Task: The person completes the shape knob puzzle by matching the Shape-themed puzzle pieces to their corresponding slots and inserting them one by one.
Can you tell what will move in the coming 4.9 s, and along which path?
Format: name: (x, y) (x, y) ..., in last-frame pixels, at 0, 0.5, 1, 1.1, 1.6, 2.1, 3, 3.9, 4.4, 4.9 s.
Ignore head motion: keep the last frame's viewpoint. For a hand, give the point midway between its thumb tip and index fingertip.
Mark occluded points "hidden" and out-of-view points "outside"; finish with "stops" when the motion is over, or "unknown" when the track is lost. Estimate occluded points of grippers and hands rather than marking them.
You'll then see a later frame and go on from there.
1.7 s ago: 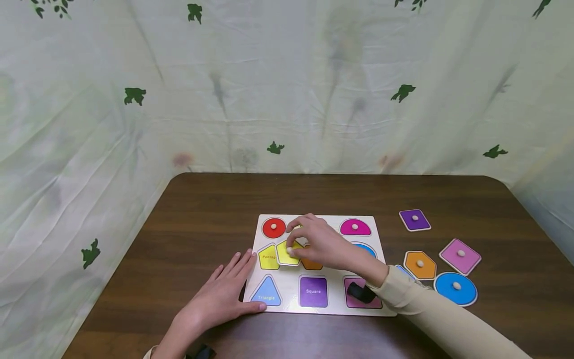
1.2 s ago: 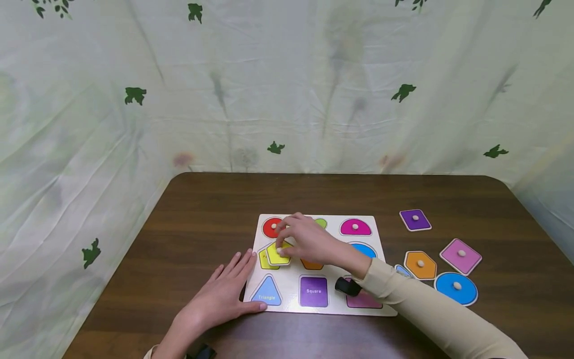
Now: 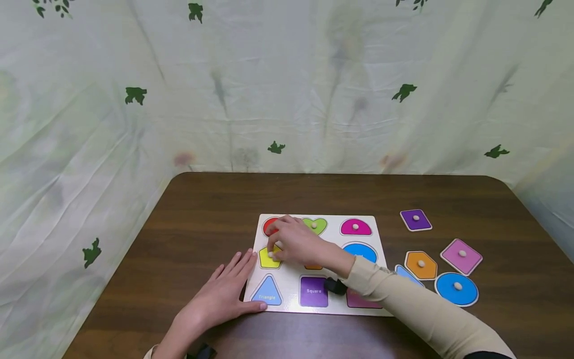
right hand: (262, 255) (274, 248) (300, 243) (304, 243) (327, 244) (352, 240) (390, 254) (408, 262) (410, 263) (407, 258)

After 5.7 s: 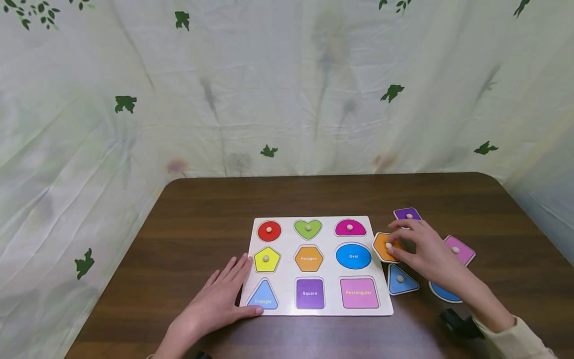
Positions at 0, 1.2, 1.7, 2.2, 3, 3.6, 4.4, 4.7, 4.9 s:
orange hexagon puzzle piece: (389, 247) (348, 246) (337, 243) (327, 242) (315, 251) (309, 258) stops
right hand: (378, 249) (338, 248) (326, 245) (316, 244) (305, 253) (299, 258) (300, 259) (303, 255) (314, 253)

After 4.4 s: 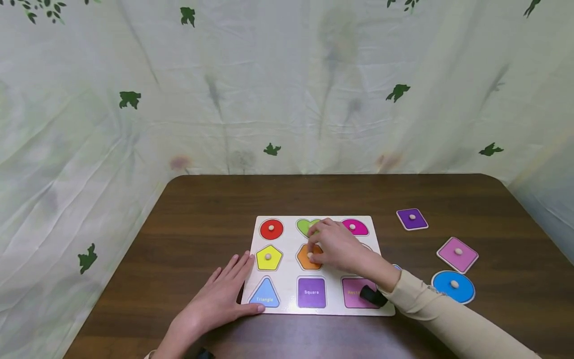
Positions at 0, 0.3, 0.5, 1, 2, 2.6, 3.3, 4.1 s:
right hand: (302, 258) (305, 254) (316, 252) (340, 258) (394, 268) (419, 277) (436, 288) (448, 290)

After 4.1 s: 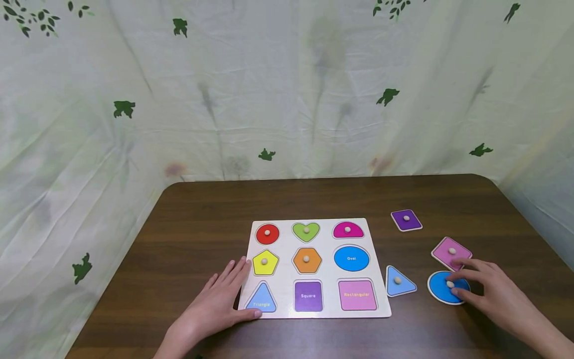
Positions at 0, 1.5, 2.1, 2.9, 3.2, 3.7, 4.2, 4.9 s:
blue oval puzzle piece: (448, 287) (426, 271) (405, 260) (387, 254) (381, 254) (373, 252) (365, 252) (355, 255)
right hand: (443, 289) (417, 271) (397, 261) (379, 256) (372, 254) (363, 252) (355, 252) (345, 255)

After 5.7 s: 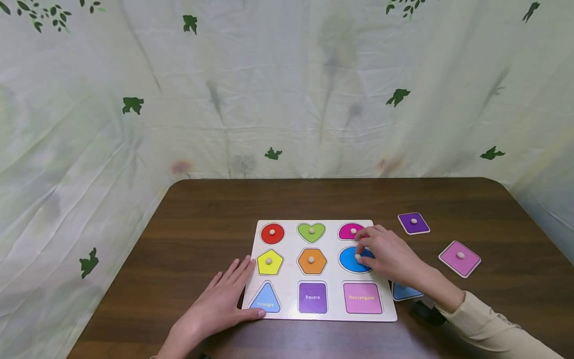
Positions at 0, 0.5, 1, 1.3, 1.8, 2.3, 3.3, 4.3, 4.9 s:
light blue triangle puzzle piece: (404, 288) (404, 288) (404, 288) (404, 288) (404, 288) (405, 287) (407, 286) (383, 282) (362, 282)
right hand: (348, 260) (349, 260) (364, 257) (374, 269) (385, 284) (391, 289) (397, 286) (373, 283) (354, 283)

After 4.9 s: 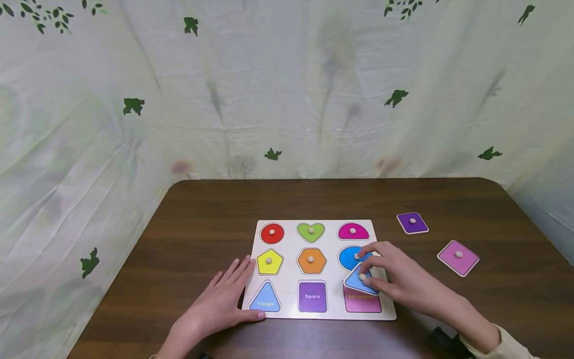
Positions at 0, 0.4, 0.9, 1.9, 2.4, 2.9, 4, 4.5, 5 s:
light blue triangle puzzle piece: (361, 280) (349, 281) (333, 279) (305, 281) (295, 283) (284, 287) (266, 297) stops
right hand: (354, 282) (340, 282) (324, 280) (297, 281) (286, 282) (275, 286) (256, 296) (254, 298) (260, 295)

